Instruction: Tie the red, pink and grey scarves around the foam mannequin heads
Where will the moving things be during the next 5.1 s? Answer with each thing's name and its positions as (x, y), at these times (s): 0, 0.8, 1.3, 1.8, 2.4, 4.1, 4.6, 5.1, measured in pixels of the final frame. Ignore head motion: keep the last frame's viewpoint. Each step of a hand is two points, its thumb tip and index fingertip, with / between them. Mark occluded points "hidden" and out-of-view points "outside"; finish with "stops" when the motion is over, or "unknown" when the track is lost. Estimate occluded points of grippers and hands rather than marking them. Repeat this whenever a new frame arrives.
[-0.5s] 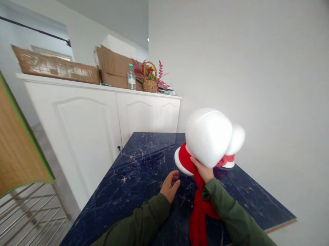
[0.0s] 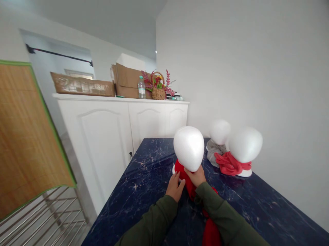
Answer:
red scarf: (191, 186) (192, 185) (195, 185) (188, 186) (183, 191) (209, 175) (197, 112) (170, 235)
left hand: (184, 181)/(181, 173) (186, 179)/(183, 179) (179, 182)/(176, 174) (155, 172)/(153, 166) (172, 180)/(171, 169) (157, 159)/(156, 155) (153, 96)/(151, 89) (146, 114)/(145, 113)
right hand: (187, 170)/(190, 162) (195, 182)/(193, 187) (199, 172)/(199, 179) (207, 170)/(206, 170) (206, 172)/(207, 170) (216, 161)/(216, 164) (242, 100)/(239, 94) (216, 209)/(223, 212)

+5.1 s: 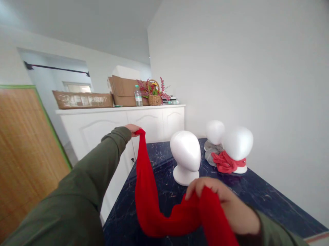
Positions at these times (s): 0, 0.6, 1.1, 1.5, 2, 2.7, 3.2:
white foam mannequin head: (186, 156) (186, 156) (186, 155) (184, 153) (138, 150) stops
red scarf: (162, 224) (174, 199) stops
left hand: (143, 123)/(142, 122) (162, 167)/(161, 163) (190, 173)/(180, 160) (188, 169)/(178, 158) (144, 164)/(135, 160) (145, 172)/(128, 165) (149, 186)/(143, 179)
right hand: (197, 203)/(204, 204) (185, 222)/(179, 218) (197, 182)/(194, 170) (197, 181)/(195, 170) (196, 180)/(196, 171) (198, 178)/(197, 170) (248, 166)/(254, 167)

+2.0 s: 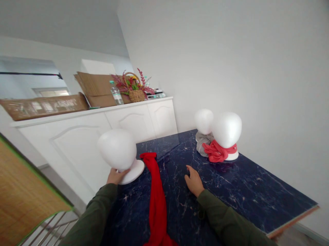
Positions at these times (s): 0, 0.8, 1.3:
left hand: (129, 168)/(120, 164) (132, 175)/(113, 172) (138, 190)/(132, 183)
right hand: (187, 176)/(186, 166) (188, 174)/(187, 165) (239, 152)/(245, 152)

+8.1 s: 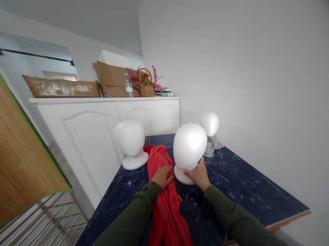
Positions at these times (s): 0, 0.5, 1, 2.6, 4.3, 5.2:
white foam mannequin head: (189, 151) (193, 152) (114, 166) (111, 171) stops
white foam mannequin head: (210, 126) (210, 126) (210, 126) (210, 126) (207, 128) (195, 149)
grey scarf: (212, 146) (212, 146) (212, 146) (212, 146) (205, 142) (203, 182)
right hand: (186, 171)/(203, 157) (180, 175)/(182, 165) (164, 210)/(164, 181) unknown

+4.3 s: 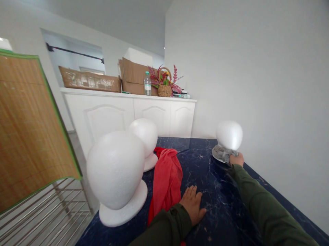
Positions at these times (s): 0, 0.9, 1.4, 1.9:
white foam mannequin head: (228, 139) (218, 166) (235, 178) (235, 178)
grey scarf: (225, 155) (233, 220) (222, 237) (225, 241)
left hand: (206, 211)/(202, 195) (210, 214)/(217, 194) (211, 218)/(217, 203) unknown
right hand: (231, 154)/(232, 153) (237, 207)/(231, 193) (223, 238)/(227, 220) outside

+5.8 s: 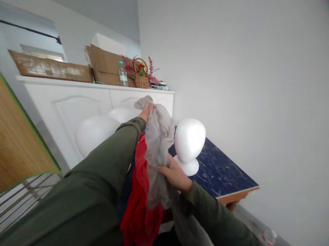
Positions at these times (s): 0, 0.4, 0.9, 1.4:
grey scarf: (160, 150) (159, 171) (154, 166) (148, 165)
right hand: (159, 171)/(158, 154) (171, 172)/(169, 174) (160, 192)/(162, 181) (163, 157)/(161, 158)

